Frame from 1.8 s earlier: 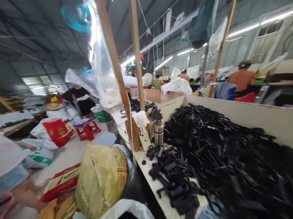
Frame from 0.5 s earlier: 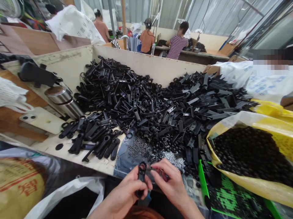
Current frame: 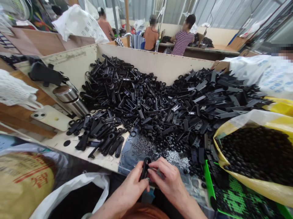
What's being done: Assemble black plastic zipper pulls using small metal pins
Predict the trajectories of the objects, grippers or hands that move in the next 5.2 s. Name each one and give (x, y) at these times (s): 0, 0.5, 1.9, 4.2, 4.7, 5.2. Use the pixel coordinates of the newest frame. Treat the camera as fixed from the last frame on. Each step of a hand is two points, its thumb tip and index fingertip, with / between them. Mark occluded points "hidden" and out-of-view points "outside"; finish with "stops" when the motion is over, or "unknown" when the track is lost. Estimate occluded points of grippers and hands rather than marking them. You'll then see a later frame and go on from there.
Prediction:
black plastic pull with ring end: (145, 170) (144, 168) (139, 168) (141, 171) (136, 154) (136, 158)
flat black plastic lever: hidden hidden hidden hidden (168, 131) (177, 135)
thin metal pin tool: hidden (148, 172) (144, 171) (146, 173) (175, 126) (196, 139)
left hand: (148, 183)/(150, 165) (146, 172)/(149, 167) (144, 166)/(143, 172) (149, 171)/(145, 168) (142, 153)/(140, 150) (143, 155)/(140, 149)
right hand: (152, 169)/(149, 169) (151, 171)/(146, 169) (155, 178)/(144, 169) (155, 183)/(149, 179) (173, 130)/(172, 129) (185, 135)/(184, 139)

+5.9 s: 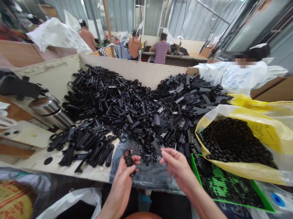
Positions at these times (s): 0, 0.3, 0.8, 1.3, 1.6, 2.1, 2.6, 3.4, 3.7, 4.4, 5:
black plastic pull with ring end: (130, 162) (129, 162) (129, 164) (131, 162) (131, 162) (132, 163) (141, 179) (126, 173) (101, 155) (98, 152) (101, 153)
flat black plastic lever: (156, 147) (136, 173) (134, 169) (135, 170) (135, 168) (133, 168) (138, 184) (122, 178) (99, 160) hidden hidden
thin metal pin tool: (175, 147) (156, 170) (154, 169) (156, 172) (156, 171) (152, 169) (147, 167) hidden hidden (124, 135) (139, 133)
left hand: (134, 163)/(133, 154) (133, 170)/(133, 155) (133, 164)/(133, 156) (134, 163)/(135, 157) (135, 164)/(136, 158) (135, 165)/(137, 161) (139, 190)/(145, 172) (120, 181)/(125, 176) (99, 165)/(99, 161) (101, 160)/(103, 156) (121, 155)/(123, 146)
right hand: (161, 152)/(160, 152) (141, 175)/(140, 178) (140, 172)/(138, 175) (142, 172)/(139, 173) (142, 172)/(139, 173) (146, 165)/(146, 165) (136, 183)/(132, 177) (123, 170)/(125, 164) (98, 154)/(101, 146) (129, 138)/(129, 139) (140, 140)/(138, 144)

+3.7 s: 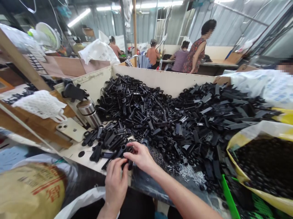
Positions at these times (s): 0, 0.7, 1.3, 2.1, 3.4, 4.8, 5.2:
thin metal pin tool: hidden (146, 139) (162, 139) (164, 132) (195, 130) hidden hidden
black plastic pull with ring end: hidden hidden hidden hidden (177, 129) (186, 178) (158, 181)
left hand: (125, 165)/(126, 161) (126, 160)/(128, 156) (143, 158)/(145, 150) (142, 165)/(147, 156) (174, 133)/(176, 132) (174, 138)/(176, 138) (163, 168)/(166, 171)
right hand: (125, 154)/(126, 146) (150, 142)/(151, 144) (164, 147)/(161, 151) (164, 138)/(162, 141) (186, 131)/(181, 133) (198, 175)/(190, 176) (178, 143)/(174, 143)

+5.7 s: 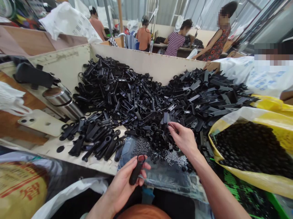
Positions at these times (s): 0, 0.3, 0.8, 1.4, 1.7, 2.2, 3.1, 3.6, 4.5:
black plastic pull with ring end: (137, 170) (146, 173) (148, 183) (150, 183) (154, 189) (157, 208) outside outside (144, 195)
left hand: (140, 159)/(145, 157) (148, 164)/(150, 162) (150, 174)/(153, 171) (158, 184)/(160, 185) (158, 193)/(159, 181) (160, 214)/(159, 203) outside outside (151, 199)/(154, 188)
right hand: (169, 129)/(166, 126) (158, 165)/(151, 163) (161, 174)/(153, 173) (163, 180)/(155, 178) (167, 189)/(159, 186) (171, 211)/(162, 204) outside outside (153, 185)/(147, 178)

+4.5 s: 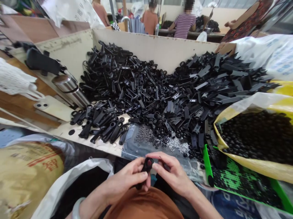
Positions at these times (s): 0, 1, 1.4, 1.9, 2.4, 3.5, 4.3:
black plastic pull with ring end: (145, 171) (132, 161) (135, 146) (134, 144) (130, 148) (134, 149) (139, 150)
left hand: (150, 174)/(154, 166) (139, 165)/(139, 161) (135, 146)/(137, 144) (132, 145)/(134, 143) (135, 146)/(135, 149) (144, 146)/(144, 151) (148, 151)/(146, 156)
right hand: (153, 163)/(147, 157) (150, 164)/(147, 152) (155, 150)/(152, 153) (141, 144)/(139, 146) (157, 145)/(154, 148) (151, 147)/(148, 150) (150, 152)/(149, 155)

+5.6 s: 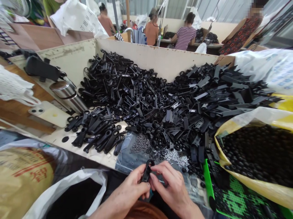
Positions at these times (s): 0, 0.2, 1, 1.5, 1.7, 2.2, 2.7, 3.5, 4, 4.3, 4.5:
thin metal pin tool: hidden hidden (148, 179) (149, 177) (148, 176) (147, 174) (144, 172) (172, 143) hidden hidden hidden
black plastic pull with ring end: (147, 171) (147, 171) (143, 172) (141, 171) (142, 171) (142, 170) (141, 170) (139, 160) (140, 160) (133, 161) (134, 160)
flat black plastic lever: hidden hidden hidden hidden hidden hidden hidden (173, 146) (149, 165) (136, 172) (136, 172)
left hand: (151, 187)/(151, 167) (150, 186)/(149, 166) (146, 174)/(148, 179) (146, 171)/(146, 178) (147, 171)/(146, 178) (147, 170)/(147, 176) (148, 170)/(146, 173) (140, 155)/(144, 150) (141, 154)/(143, 148) (138, 157)/(138, 150) (139, 158)/(139, 151)
right hand: (154, 174)/(151, 171) (154, 172)/(151, 172) (154, 183)/(144, 174) (160, 185)/(150, 172) (157, 183)/(148, 174) (159, 184)/(147, 172) (156, 184)/(148, 172) (175, 148)/(173, 146) (158, 168)/(152, 169) (140, 175)/(141, 185) (141, 174)/(140, 185)

